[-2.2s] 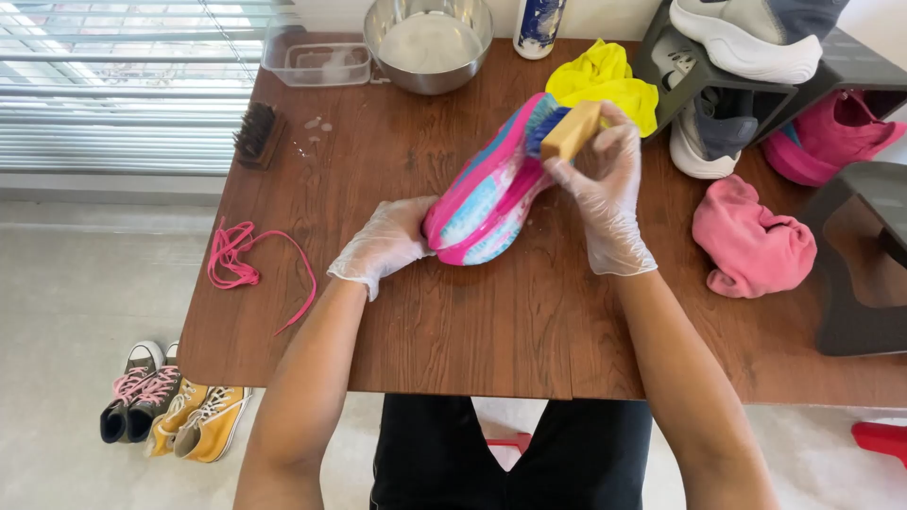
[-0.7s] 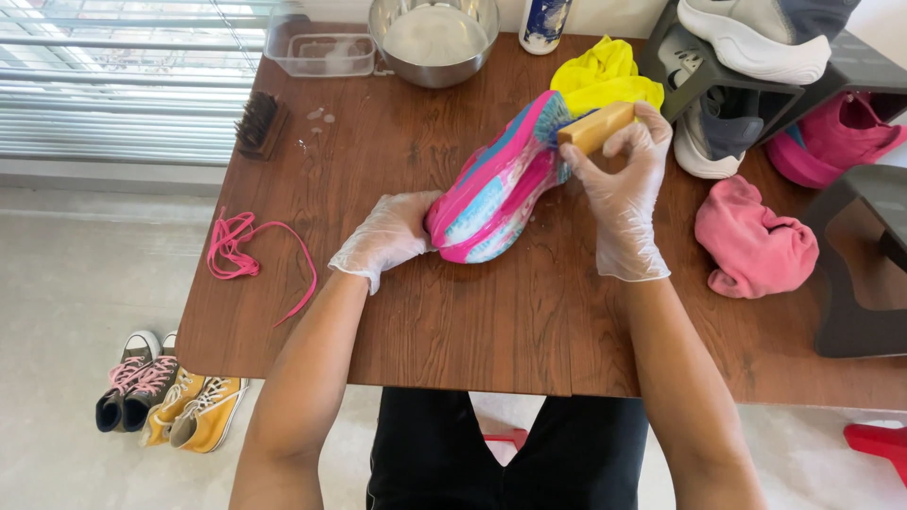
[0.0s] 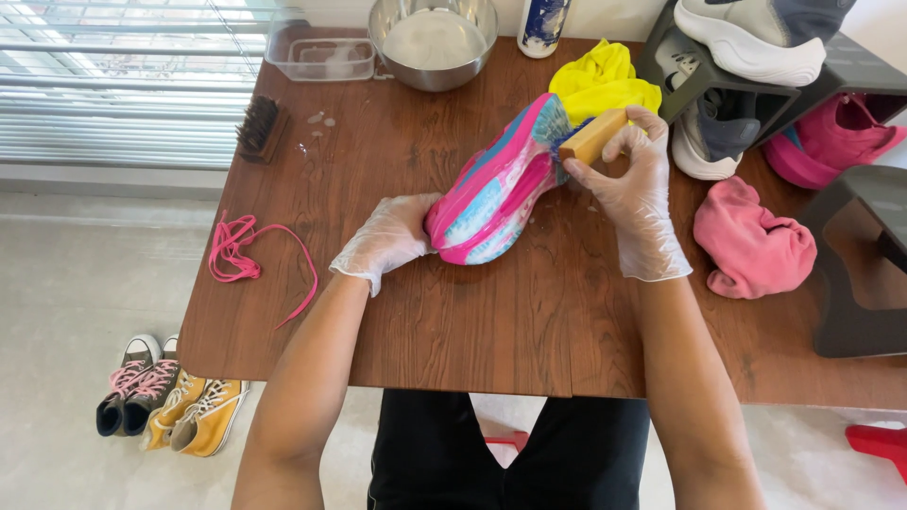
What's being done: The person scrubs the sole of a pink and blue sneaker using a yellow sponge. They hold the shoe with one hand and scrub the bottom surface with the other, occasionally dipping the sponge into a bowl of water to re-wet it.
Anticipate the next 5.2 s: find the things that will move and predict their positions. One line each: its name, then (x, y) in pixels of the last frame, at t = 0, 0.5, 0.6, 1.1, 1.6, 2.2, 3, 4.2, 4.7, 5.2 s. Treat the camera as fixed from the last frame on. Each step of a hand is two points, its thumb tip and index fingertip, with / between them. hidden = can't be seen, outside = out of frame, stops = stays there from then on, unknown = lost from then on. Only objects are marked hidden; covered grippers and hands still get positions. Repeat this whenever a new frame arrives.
yellow scrub brush with blue bristles: (592, 139) (594, 142) (593, 149) (587, 155) (588, 154) (594, 137) (552, 150) (591, 146) (582, 153) (563, 162)
right hand: (568, 158)/(615, 157) (571, 166)/(616, 161) (571, 183)/(618, 172) (569, 189)/(609, 176) (565, 189)/(607, 175) (570, 149)/(611, 158) (530, 184)/(578, 180) (572, 179)/(608, 170) (559, 189)/(599, 173) (542, 197)/(589, 171)

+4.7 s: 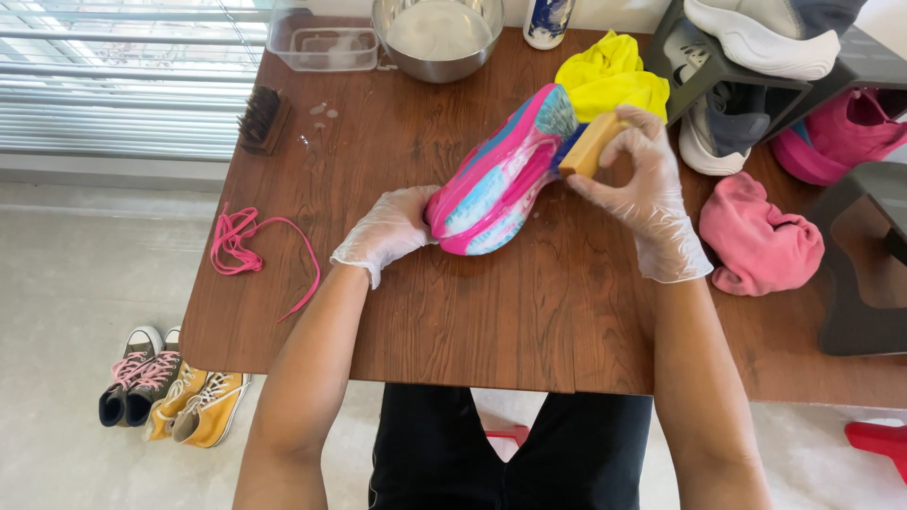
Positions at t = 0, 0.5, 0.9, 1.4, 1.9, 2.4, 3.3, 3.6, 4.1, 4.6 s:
yellow scrub brush with blue bristles: (590, 146) (571, 155) (555, 156) (567, 146) (544, 168) (592, 142) (606, 128) (598, 133) (580, 140) (575, 147)
left hand: (447, 244)/(457, 210) (451, 248)/(460, 214) (456, 250)/(458, 217) (459, 248)/(455, 217) (465, 249)/(460, 217) (466, 248)/(460, 218) (466, 250)/(458, 218) (465, 251)/(459, 218) (471, 246)/(460, 212) (471, 239)/(457, 208)
right hand: (566, 183)/(607, 167) (549, 191)/(597, 165) (534, 200)/(581, 166) (546, 164)/(582, 152) (526, 214)/(564, 174) (562, 170)/(606, 150) (574, 155)/(616, 149) (562, 161)/(606, 158) (548, 170)/(592, 154) (544, 167)/(597, 166)

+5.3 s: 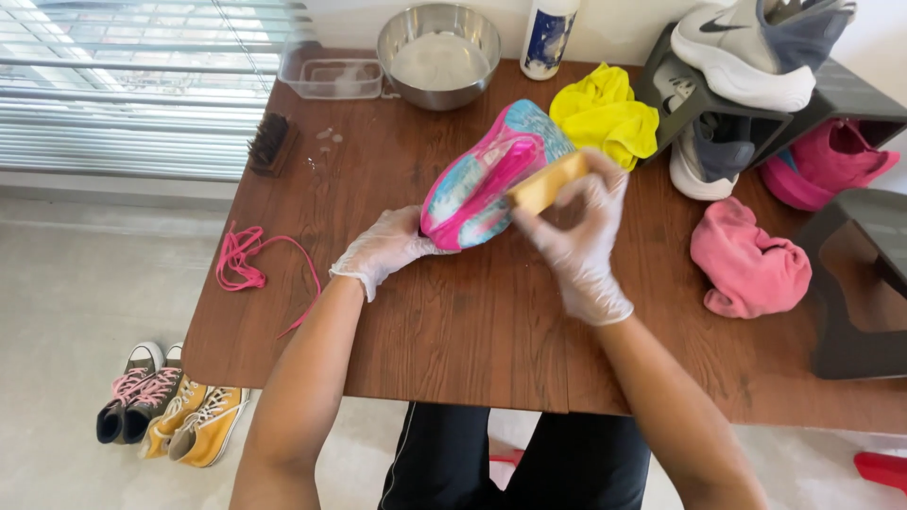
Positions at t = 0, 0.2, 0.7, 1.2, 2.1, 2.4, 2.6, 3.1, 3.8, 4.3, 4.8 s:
pink and blue sneaker: (496, 176) (497, 172) (496, 175) (499, 183) (504, 188) stops
yellow scrub brush with blue bristles: (547, 183) (461, 246) (556, 174) (535, 180) (502, 221) (536, 183) (512, 201) (514, 191) (533, 178) stops
left hand: (470, 249)/(452, 224) (454, 249)/(450, 229) (472, 247)/(454, 225) (473, 258)/(461, 228) (462, 262)/(454, 238) (462, 267)/(457, 241) (457, 268)/(450, 244) (459, 267)/(452, 240) stops
right hand: (509, 214)/(564, 206) (429, 295)/(480, 268) (525, 198)/(576, 194) (504, 216)/(556, 203) (469, 268)/(494, 199) (501, 209)/(537, 160) (481, 242)/(532, 176) (484, 237)/(551, 153) (501, 222)/(550, 166) (498, 220)/(551, 169) (501, 214)/(552, 175)

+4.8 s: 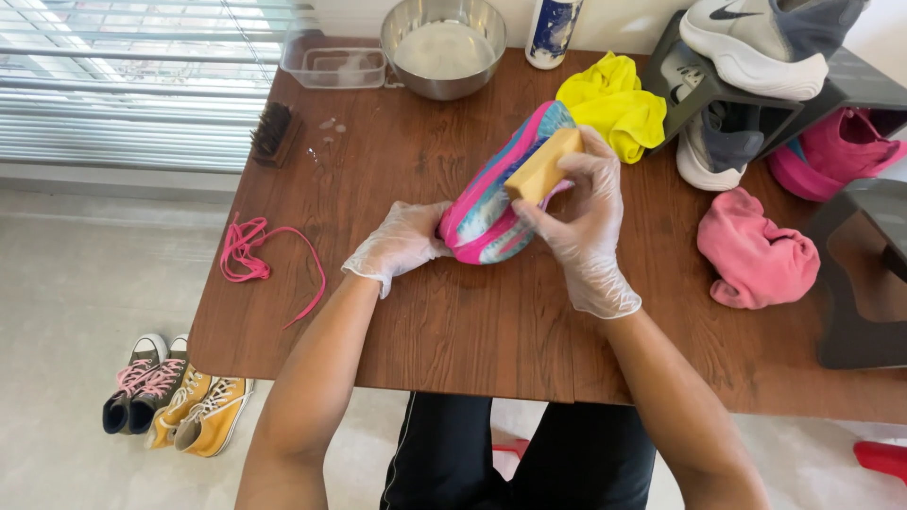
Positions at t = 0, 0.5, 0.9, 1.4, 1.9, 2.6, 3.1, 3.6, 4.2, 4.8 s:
pink and blue sneaker: (509, 183) (513, 185) (513, 187) (513, 191) (512, 207) (504, 207) (501, 201) (501, 196) (499, 181) (494, 171)
yellow scrub brush with blue bristles: (543, 167) (503, 207) (502, 203) (507, 206) (625, 133) (587, 154) (598, 146) (597, 146) (610, 149) (597, 156)
left hand: (471, 263)/(465, 231) (465, 263)/(460, 237) (466, 262)/(463, 237) (454, 264)/(457, 241) (442, 257)/(453, 254) (449, 269)/(460, 244) (431, 251)/(447, 225) (444, 255)/(458, 223) (431, 236)/(438, 200) (421, 222)/(425, 190)
right hand: (508, 205)/(561, 166) (480, 267)/(521, 206) (479, 262)/(522, 205) (481, 264)/(524, 209) (608, 158)/(642, 146) (573, 177)/(611, 159) (576, 170)/(624, 157) (575, 164)/(621, 162) (585, 163)/(636, 157) (563, 179)/(615, 169)

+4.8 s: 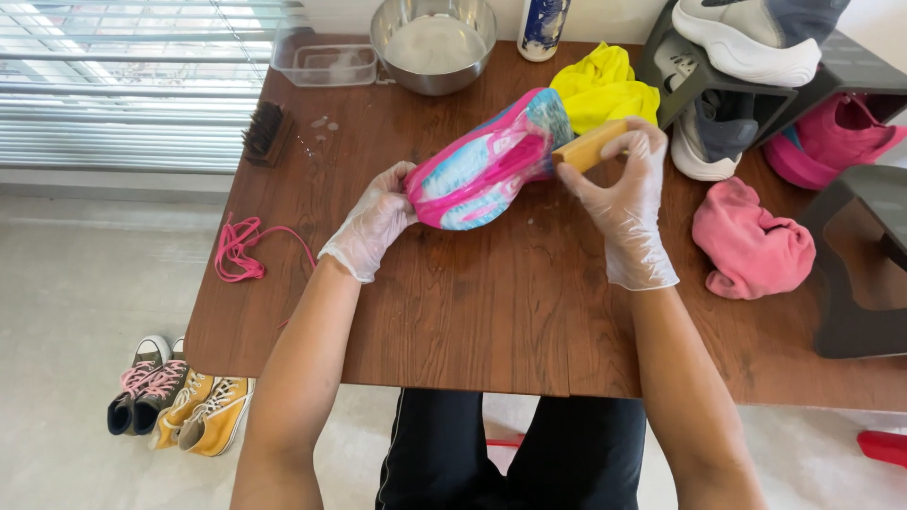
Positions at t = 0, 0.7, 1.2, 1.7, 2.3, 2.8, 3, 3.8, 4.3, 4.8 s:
yellow scrub brush with blue bristles: (590, 146) (542, 164) (524, 173) (534, 167) (494, 203) (500, 195) (510, 185) (539, 156) (499, 185) (498, 190)
left hand: (415, 216)/(418, 184) (417, 211)/(415, 180) (411, 219)/(416, 186) (417, 221)/(422, 186) (421, 222)/(424, 186) (416, 216)/(420, 180) (416, 218)/(420, 185) (422, 222)/(429, 192) (416, 222)/(428, 193) (419, 229)/(431, 201)
right hand: (557, 169)/(608, 159) (514, 193)/(565, 183) (498, 212)/(551, 196) (513, 197)/(564, 191) (468, 252)/(522, 232) (469, 236)/(525, 228) (478, 228)/(535, 222) (521, 187)/(558, 172) (468, 230)/(528, 166) (454, 240)/(518, 169)

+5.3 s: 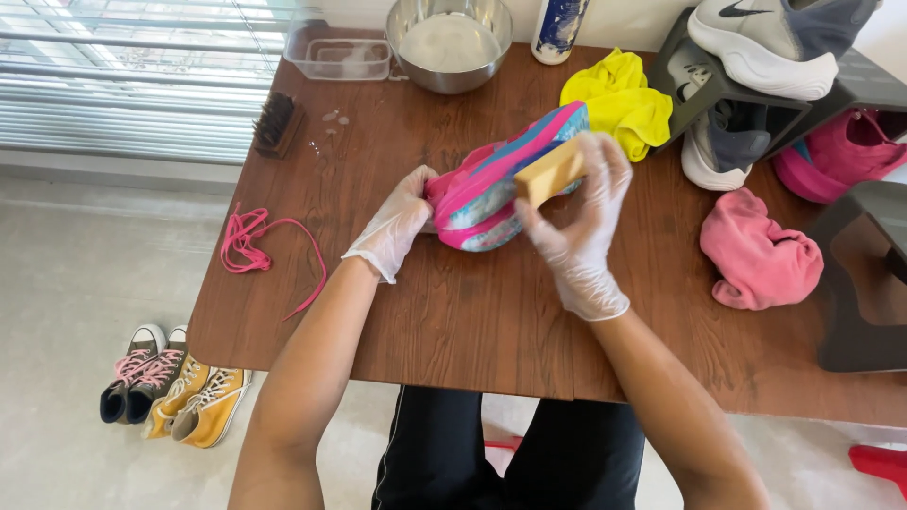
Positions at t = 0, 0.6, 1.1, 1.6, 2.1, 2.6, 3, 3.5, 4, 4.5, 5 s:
yellow scrub brush with blue bristles: (550, 170) (526, 188) (525, 191) (503, 202) (483, 212) (512, 197) (542, 173) (468, 238) (526, 194) (553, 169) (502, 211)
right hand: (512, 207)/(591, 138) (484, 222)/(548, 158) (476, 227)/(538, 165) (459, 240)/(515, 174) (446, 254)/(483, 192) (469, 236)/(515, 176) (497, 210)/(545, 156) (441, 274)/(449, 236) (479, 230)/(532, 182) (500, 201)/(558, 158) (461, 239)/(486, 211)

